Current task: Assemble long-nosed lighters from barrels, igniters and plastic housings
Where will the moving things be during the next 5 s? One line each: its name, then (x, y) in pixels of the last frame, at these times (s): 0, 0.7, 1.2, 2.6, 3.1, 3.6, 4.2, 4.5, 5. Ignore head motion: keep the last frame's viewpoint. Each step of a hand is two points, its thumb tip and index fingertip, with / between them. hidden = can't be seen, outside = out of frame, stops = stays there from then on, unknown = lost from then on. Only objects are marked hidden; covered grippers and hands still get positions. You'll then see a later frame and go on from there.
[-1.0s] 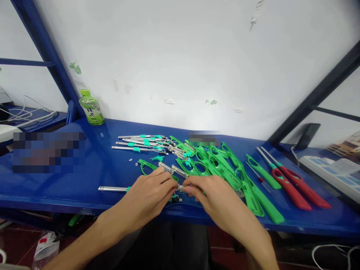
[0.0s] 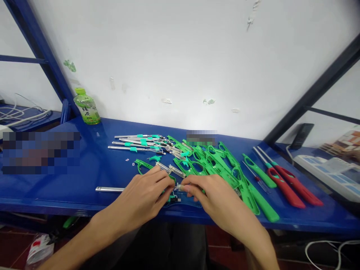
metal lighter barrel with teal igniter: (124, 190) (126, 190) (127, 191) (126, 196) stops
clear lighter gas tank: (187, 188) (191, 187) (191, 188) (193, 196) (193, 196) (195, 197) stops
blue plastic housing half: (174, 200) (175, 200) (175, 201) (176, 204) (177, 205) stops
left hand: (172, 186)/(173, 190) (162, 193)/(168, 188) (159, 196)/(170, 191) (163, 197)/(172, 200) (164, 197)/(172, 200) (165, 198)/(171, 201) (163, 198)/(172, 202) (161, 197)/(170, 203) (173, 210)/(181, 197)
right hand: (184, 185)/(183, 196) (187, 181)/(186, 192) (186, 190)/(186, 190) (193, 199)/(183, 197) (195, 198)/(185, 199) (193, 200)/(184, 204) (192, 200)/(183, 201) (196, 202)/(183, 201) (199, 203)/(193, 201)

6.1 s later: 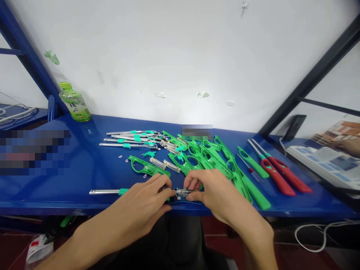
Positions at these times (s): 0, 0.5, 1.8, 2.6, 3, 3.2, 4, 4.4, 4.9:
metal lighter barrel with teal igniter: (123, 192) (123, 192) (126, 187) stops
left hand: (165, 204)/(173, 201) (165, 204)/(178, 194) (169, 201)/(174, 197) (170, 190)/(175, 196) (167, 190)/(177, 196) (166, 189)/(177, 196) (161, 191)/(172, 195) stops
right hand: (191, 197)/(186, 192) (193, 194)/(184, 192) (192, 187)/(184, 186) (191, 190)/(183, 189) stops

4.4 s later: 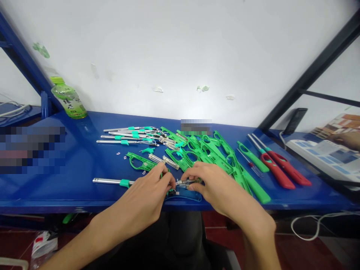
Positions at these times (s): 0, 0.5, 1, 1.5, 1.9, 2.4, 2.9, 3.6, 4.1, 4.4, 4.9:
left hand: (160, 187)/(171, 191) (161, 188)/(171, 192) (166, 185)/(173, 190) (167, 185)/(172, 190) (164, 184)/(170, 191) (157, 187)/(170, 192) (160, 186)/(172, 192) (161, 186)/(173, 191) (151, 190)/(171, 191) (154, 189)/(173, 190) (161, 187)/(173, 191)
right hand: (192, 185)/(183, 184) (192, 186)/(182, 186) (195, 187)/(180, 189) (199, 190)/(179, 190) (196, 188)/(179, 188) stops

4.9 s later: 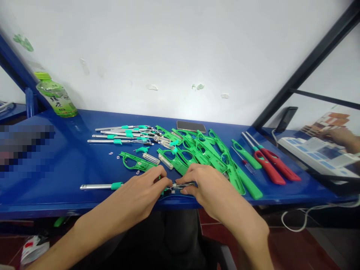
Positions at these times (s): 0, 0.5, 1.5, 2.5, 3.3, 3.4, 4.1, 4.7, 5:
left hand: (155, 186)/(167, 190) (155, 186)/(168, 191) (165, 188)/(169, 192) (158, 183)/(167, 192) (148, 190)/(166, 187) (147, 190)/(164, 188) (144, 188)/(162, 189) (146, 188)/(164, 189) (150, 188)/(166, 191)
right hand: (190, 186)/(176, 186) (185, 188)/(178, 184) (186, 188)/(180, 189) (187, 186)/(179, 189) (187, 187)/(179, 188) (186, 187)/(179, 188) (184, 187)/(179, 189) stops

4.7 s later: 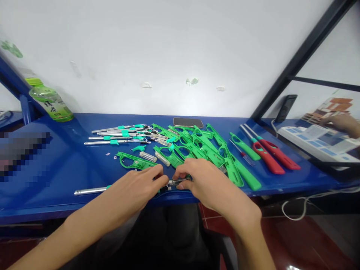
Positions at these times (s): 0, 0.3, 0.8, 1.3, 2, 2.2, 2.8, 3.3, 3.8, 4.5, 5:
left hand: (144, 186)/(162, 186) (148, 185)/(163, 188) (159, 198)/(164, 190) (158, 198)/(166, 189) (158, 196)/(168, 189) (157, 194)/(167, 191) (159, 193)/(166, 192) (160, 193)/(166, 190) (161, 193)/(166, 188) (147, 187)/(155, 187) (140, 187)/(154, 185)

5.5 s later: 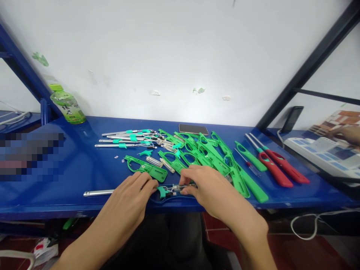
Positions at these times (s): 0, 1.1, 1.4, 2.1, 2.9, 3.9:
metal lighter barrel with teal igniter: (119, 192) (114, 185) (114, 185) (114, 185) hidden (118, 188)
clear lighter gas tank: (184, 188) (180, 181) (180, 181) (180, 181) hidden hidden
blue plastic housing half: (171, 197) (167, 189) (167, 189) (167, 189) (167, 189) (164, 192)
blue plastic housing half: hidden hidden hidden (220, 124) (166, 183) (165, 185)
left hand: (148, 187)/(156, 190) (146, 187)/(158, 186) (147, 188)/(160, 185) (131, 177)/(150, 170) (141, 181)/(142, 205) (140, 185)/(150, 180)
right hand: (186, 189)/(186, 191) (220, 149)/(221, 144) (215, 151)/(216, 145) (227, 123)/(225, 122) (193, 176)/(183, 176) (178, 189)/(172, 178)

